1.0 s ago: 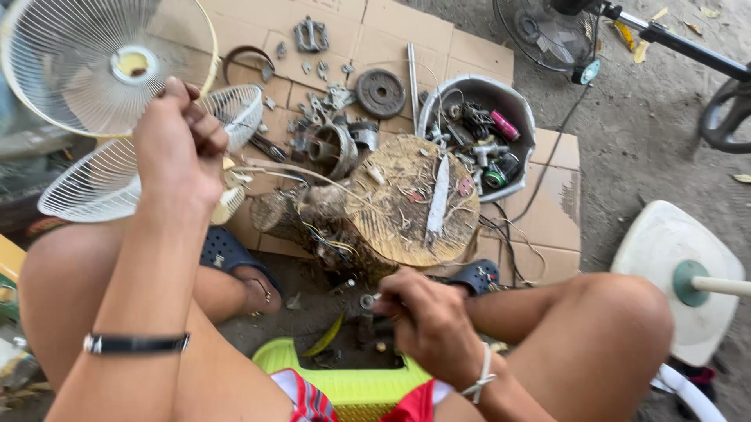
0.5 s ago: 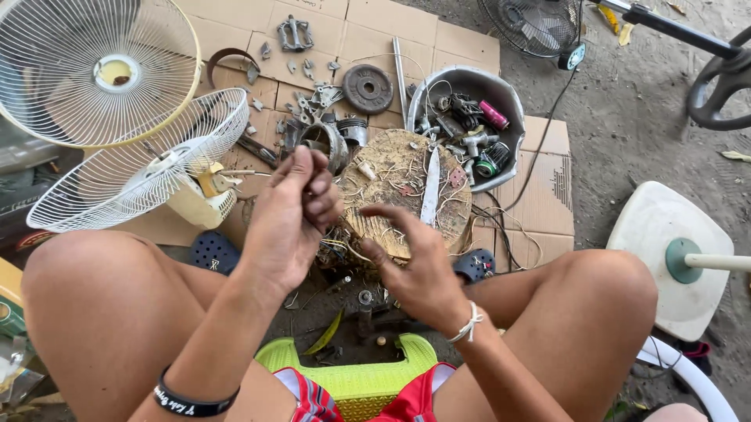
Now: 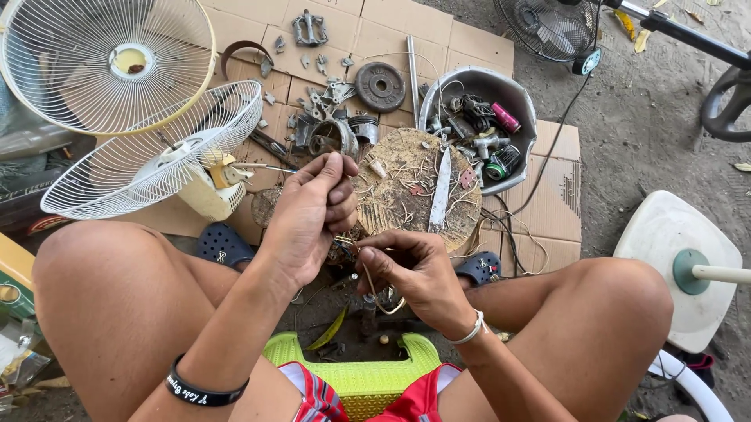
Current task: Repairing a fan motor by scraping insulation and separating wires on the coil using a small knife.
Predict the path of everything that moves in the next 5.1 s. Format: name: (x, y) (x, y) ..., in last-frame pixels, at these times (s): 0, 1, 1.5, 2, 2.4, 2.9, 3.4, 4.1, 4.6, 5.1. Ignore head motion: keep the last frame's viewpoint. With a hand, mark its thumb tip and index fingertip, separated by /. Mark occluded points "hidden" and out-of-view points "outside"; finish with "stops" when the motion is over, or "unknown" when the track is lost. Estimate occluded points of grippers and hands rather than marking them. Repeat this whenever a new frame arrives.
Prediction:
thin copper wire with white insulation: (350, 243) (375, 229) (374, 235) (260, 225) (354, 223) (342, 228) (341, 233) (340, 224) stops
left hand: (333, 149)/(353, 169) (380, 184)/(381, 213) (376, 201)/(387, 214) (214, 197)/(186, 210) (321, 146)/(336, 176) (287, 142)/(306, 163) (298, 148)/(318, 164) (316, 156)/(323, 163) (316, 161)/(316, 161) (283, 137)/(308, 157)
right hand: (366, 252)/(358, 249) (363, 257)/(360, 258) (366, 251)/(384, 269) (402, 216)/(402, 207) (426, 211)/(442, 191) (357, 236)/(359, 234) (356, 245)/(353, 240) (375, 237)/(346, 231) (385, 244)/(353, 241) (368, 235)/(367, 263)

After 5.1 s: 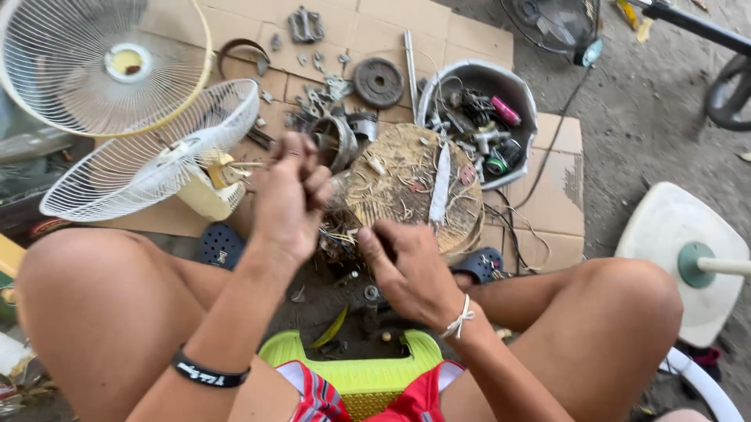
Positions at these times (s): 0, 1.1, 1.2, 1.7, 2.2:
thin copper wire with white insulation: (340, 213) (387, 216) (389, 213) (390, 209) (346, 220)
left hand: (282, 130)/(307, 149) (370, 187)/(391, 211) (369, 187)/(390, 210) (369, 196)/(384, 214) (297, 135)/(315, 155)
right hand: (367, 227)/(366, 255) (395, 214)/(398, 231) (397, 214)/(400, 231) (462, 188)/(454, 211) (472, 191)/(486, 166)

